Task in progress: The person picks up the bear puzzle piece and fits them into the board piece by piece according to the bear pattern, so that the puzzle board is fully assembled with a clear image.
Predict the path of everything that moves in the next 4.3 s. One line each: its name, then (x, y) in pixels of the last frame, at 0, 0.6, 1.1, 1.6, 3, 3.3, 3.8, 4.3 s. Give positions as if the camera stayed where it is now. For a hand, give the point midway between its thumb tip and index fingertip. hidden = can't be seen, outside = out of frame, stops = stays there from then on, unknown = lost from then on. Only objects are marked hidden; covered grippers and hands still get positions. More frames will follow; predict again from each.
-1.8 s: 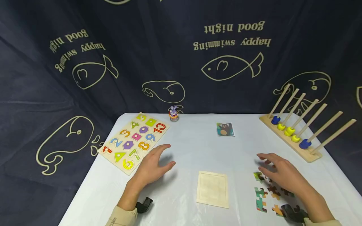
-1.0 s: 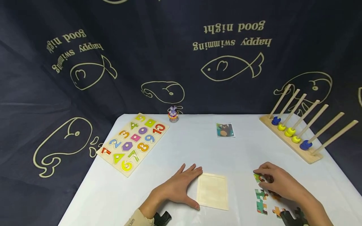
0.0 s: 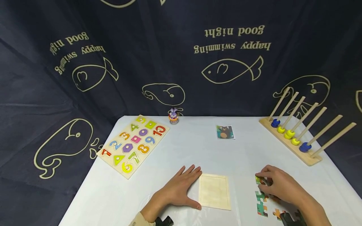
light green corner puzzle piece: (260, 180) (246, 180) (235, 181) (224, 181) (217, 181) (215, 180) (211, 179) (207, 179)
right hand: (258, 183) (243, 183) (233, 184) (222, 184) (221, 184) (219, 184) (214, 183) (211, 184)

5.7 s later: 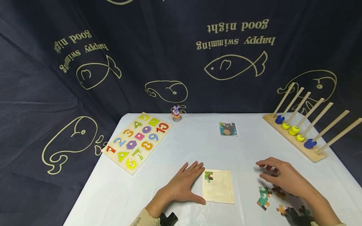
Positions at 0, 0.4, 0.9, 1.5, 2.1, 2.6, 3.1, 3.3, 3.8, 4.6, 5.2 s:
brown bear face puzzle piece: (276, 178) (276, 178) (276, 179) (269, 176) (251, 176) (241, 176) (231, 177) (228, 177) (221, 177) (218, 177) (217, 177)
right hand: (258, 172) (273, 177) (277, 181) (270, 180) (252, 178) (242, 178) (232, 179) (229, 180) (222, 179) stops

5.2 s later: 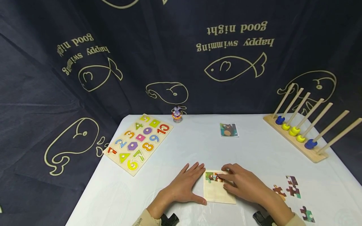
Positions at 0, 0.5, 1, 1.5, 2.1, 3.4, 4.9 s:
right hand: (221, 182) (221, 180) (217, 180) (215, 182) (220, 174) (265, 168) (288, 181)

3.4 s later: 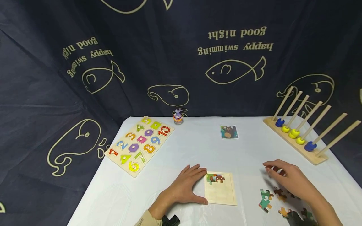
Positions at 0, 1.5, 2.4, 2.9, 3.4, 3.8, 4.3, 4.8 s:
dark brown corner puzzle piece: hidden (291, 180) (291, 180) (287, 180) (273, 177) (263, 176) (250, 176) (239, 178)
right hand: (266, 169) (288, 182) (291, 183) (286, 183) (272, 181) (260, 179) (248, 180) (237, 181)

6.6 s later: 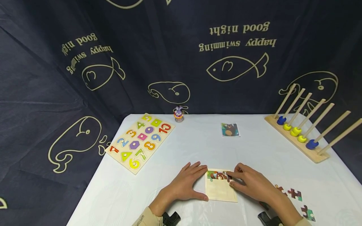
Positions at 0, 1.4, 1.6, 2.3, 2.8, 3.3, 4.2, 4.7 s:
right hand: (229, 180) (229, 183) (228, 184) (228, 182) (242, 176) (263, 180) (293, 195) (282, 192)

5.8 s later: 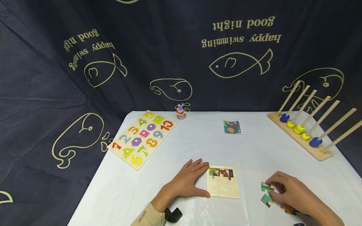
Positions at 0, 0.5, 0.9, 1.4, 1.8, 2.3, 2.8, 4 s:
teal green edge puzzle piece: (266, 186) (255, 183) (243, 181) (230, 178) (220, 177) (214, 179) stops
right hand: (269, 191) (257, 187) (245, 184) (231, 181) (222, 179) (215, 182) stops

